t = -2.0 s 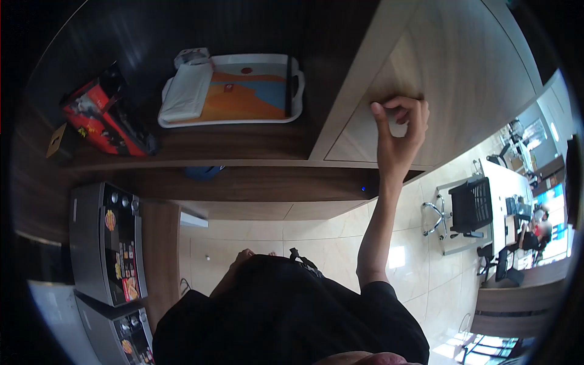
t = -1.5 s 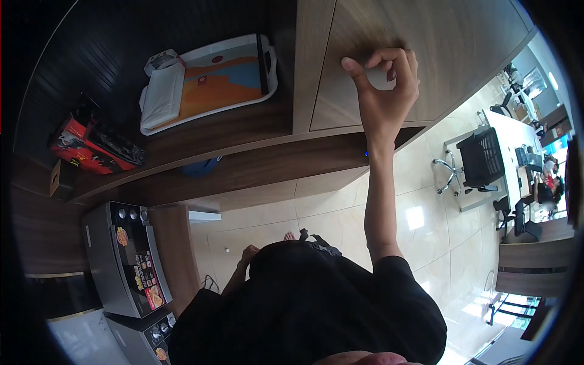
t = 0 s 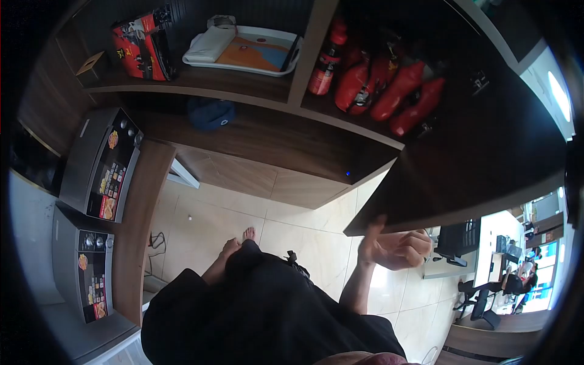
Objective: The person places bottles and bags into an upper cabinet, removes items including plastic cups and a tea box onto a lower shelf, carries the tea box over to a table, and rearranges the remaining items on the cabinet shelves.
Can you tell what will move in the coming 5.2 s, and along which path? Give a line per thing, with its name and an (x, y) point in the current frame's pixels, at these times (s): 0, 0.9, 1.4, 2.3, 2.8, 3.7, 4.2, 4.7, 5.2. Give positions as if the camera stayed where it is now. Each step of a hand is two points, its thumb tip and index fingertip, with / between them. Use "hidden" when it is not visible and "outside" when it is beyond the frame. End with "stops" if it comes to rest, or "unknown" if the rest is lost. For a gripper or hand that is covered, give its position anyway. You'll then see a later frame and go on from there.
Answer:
wooden cabinet door: (474, 151) (487, 182) (469, 195) stops
red plastic squeeze bottle: (419, 107) (419, 107) (419, 107) (425, 111) (423, 158) (325, 185) (332, 151) (326, 155) (328, 146)
left hand: (243, 245)/(238, 244) (267, 249)/(261, 252) (370, 156)/(367, 148) (436, 116)/(439, 85) (418, 181)/(432, 138) (330, 197)/(324, 168) (331, 165)/(330, 144) (325, 155)/(325, 140) (325, 166)/(326, 157)
right hand: (383, 213)/(401, 246) (406, 256)/(407, 270) (384, 170)/(401, 162) (392, 131)/(411, 136) (378, 180)/(394, 177) (313, 221)/(325, 211) (311, 171)/(326, 165) (317, 165)/(328, 161) (378, 115)/(402, 115)

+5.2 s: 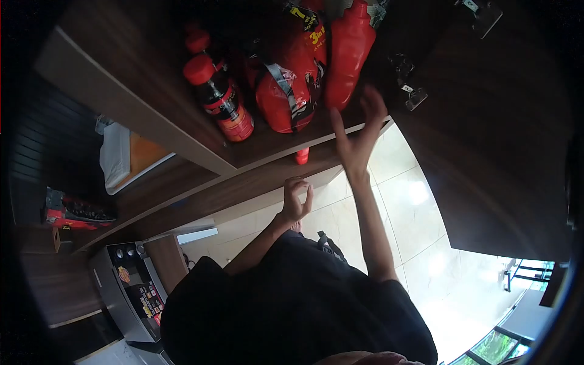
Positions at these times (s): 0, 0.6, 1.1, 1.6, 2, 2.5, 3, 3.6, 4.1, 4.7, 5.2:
red plastic squeeze bottle: (348, 57) (365, 73) (394, 219) (362, 246) (300, 223) (258, 174) (263, 171) (260, 167) stops
large red and black coffee bag: (290, 73) (290, 73) (290, 73) (290, 73) (290, 73) (290, 73) (290, 73) (290, 73) (307, 74) (363, 202) (237, 300)
left hand: (310, 187)/(305, 182) (336, 165)/(324, 148) (403, 241)/(382, 187) (378, 262)/(353, 223) (320, 234)/(284, 211) (272, 186)/(244, 167) (273, 175)/(263, 162) (269, 192)/(256, 181) (297, 192)/(276, 185) (359, 258)/(308, 243) (273, 311)/(235, 326)
right hand: (335, 113)/(369, 94) (340, 108)/(378, 82) (380, 228)/(411, 202) (355, 251)/(372, 231) (301, 235)/(305, 215) (265, 195)/(269, 174) (286, 195)/(287, 189) (293, 149)/(339, 125) (288, 115)/(344, 69) (353, 241)/(364, 224) (270, 314)/(253, 299)

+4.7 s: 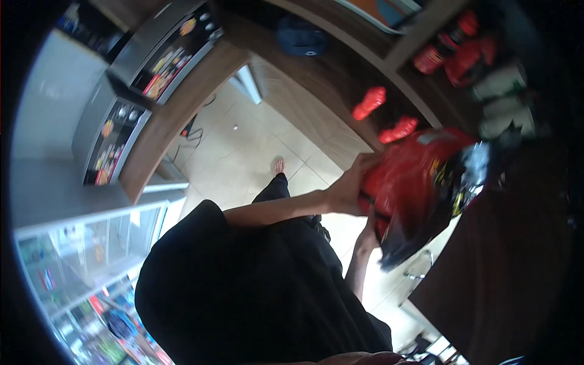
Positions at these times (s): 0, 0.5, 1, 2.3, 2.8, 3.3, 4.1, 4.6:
large red and black coffee bag: (422, 187) (255, 126) (140, 160) (141, 139) stops
dark sauce bottle with red cap: (444, 44) (444, 44) (444, 44) (444, 44) (451, 44) (462, 78) (279, 140) (181, 105)
left hand: (378, 212)/(383, 152) (255, 170)/(217, 139) (163, 150)/(161, 150) (349, 132)/(352, 116) (435, 81)/(431, 54) (431, 107)/(435, 77) (278, 165)/(272, 145) (184, 114)/(177, 108)
right hand: (371, 206)/(394, 204) (248, 169)/(264, 141) (149, 148)/(130, 143) (361, 156)/(365, 152) (449, 75)/(451, 75) (437, 79)/(454, 83) (269, 157)/(279, 141) (181, 115)/(185, 107)

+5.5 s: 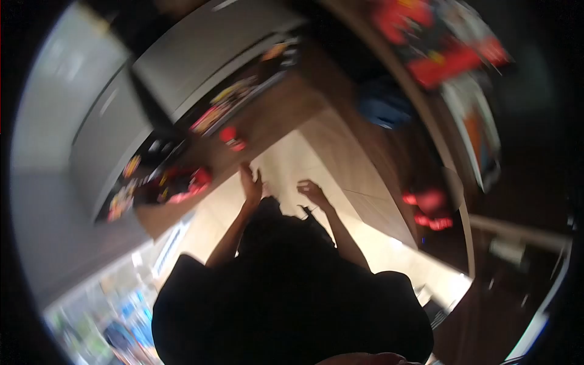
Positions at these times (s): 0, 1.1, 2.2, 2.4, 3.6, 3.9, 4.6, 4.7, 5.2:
dark sauce bottle with red cap: hidden (512, 210) (405, 265) (388, 260) (403, 179) (405, 177) (413, 180) stops
left hand: (259, 169)/(249, 163) (494, 231)/(500, 209) (401, 276)/(396, 263) (386, 271)/(376, 260) (402, 189)/(398, 183) (403, 186)/(398, 177) (467, 264)/(471, 263) (481, 265)/(484, 262) (486, 254)/(486, 248)
right hand: (298, 189)/(298, 183) (490, 211)/(500, 205) (390, 273)/(400, 266) (375, 272)/(383, 262) (388, 205)/(396, 197) (393, 219)/(397, 210) (480, 266)/(488, 270) (488, 257)/(494, 265) (499, 245)/(500, 252)

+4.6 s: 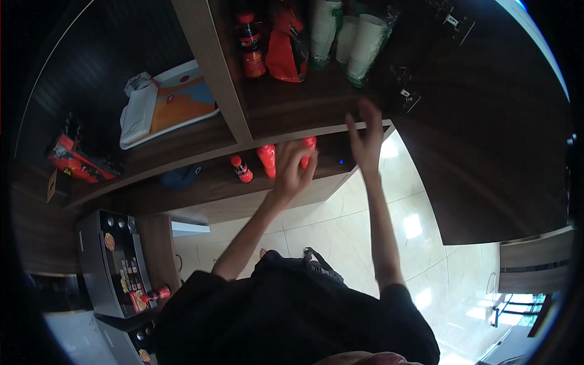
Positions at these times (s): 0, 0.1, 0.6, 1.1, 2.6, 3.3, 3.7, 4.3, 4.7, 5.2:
plastic pack of paper cups: (362, 46) (362, 46) (363, 41) (365, 82) (207, 196) (205, 179) stops
left hand: (315, 153)/(311, 148) (336, 122)/(330, 116) (339, 98)/(331, 98) (331, 85)/(322, 83) (211, 214)/(196, 209) (213, 192)/(204, 186) (212, 199)/(194, 192) (308, 170)/(299, 158) (316, 99)/(301, 84) (331, 97)/(324, 72)
right hand: (348, 118)/(363, 101) (352, 94)/(376, 80) (348, 66)/(370, 61) (343, 122)/(366, 108) (221, 211)/(219, 200) (228, 212)/(228, 196) (282, 230)/(283, 218) (353, 171)/(354, 166) (324, 86)/(343, 68) (313, 55)/(337, 41)

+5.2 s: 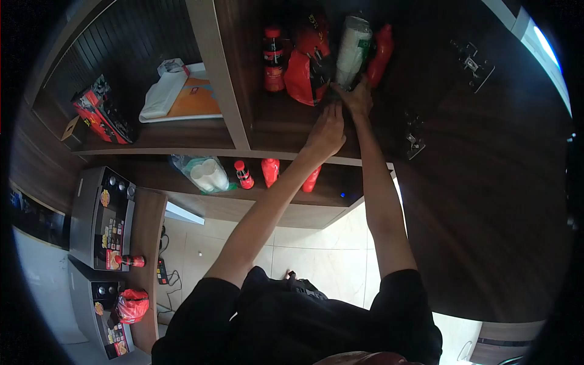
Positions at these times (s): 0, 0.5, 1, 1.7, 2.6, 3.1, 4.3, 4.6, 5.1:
plastic pack of paper cups: (352, 52) (349, 60) (354, 56) (374, 145) (192, 254) (142, 230) (132, 223) stops
left hand: (339, 128)/(338, 101) (336, 124)/(332, 100) (334, 123)/(325, 105) (341, 153)/(338, 123) (204, 271)/(191, 263) (151, 246)/(140, 246) (141, 232)/(142, 234) (154, 228)/(153, 232) (238, 223)/(227, 218)
right hand: (333, 83)/(362, 74) (346, 90)/(358, 88) (337, 83)/(358, 79) (370, 181)/(372, 168) (209, 265)/(203, 244) (151, 231)/(146, 218) (152, 216)/(149, 203) (171, 226)/(167, 218) (270, 217)/(267, 216)

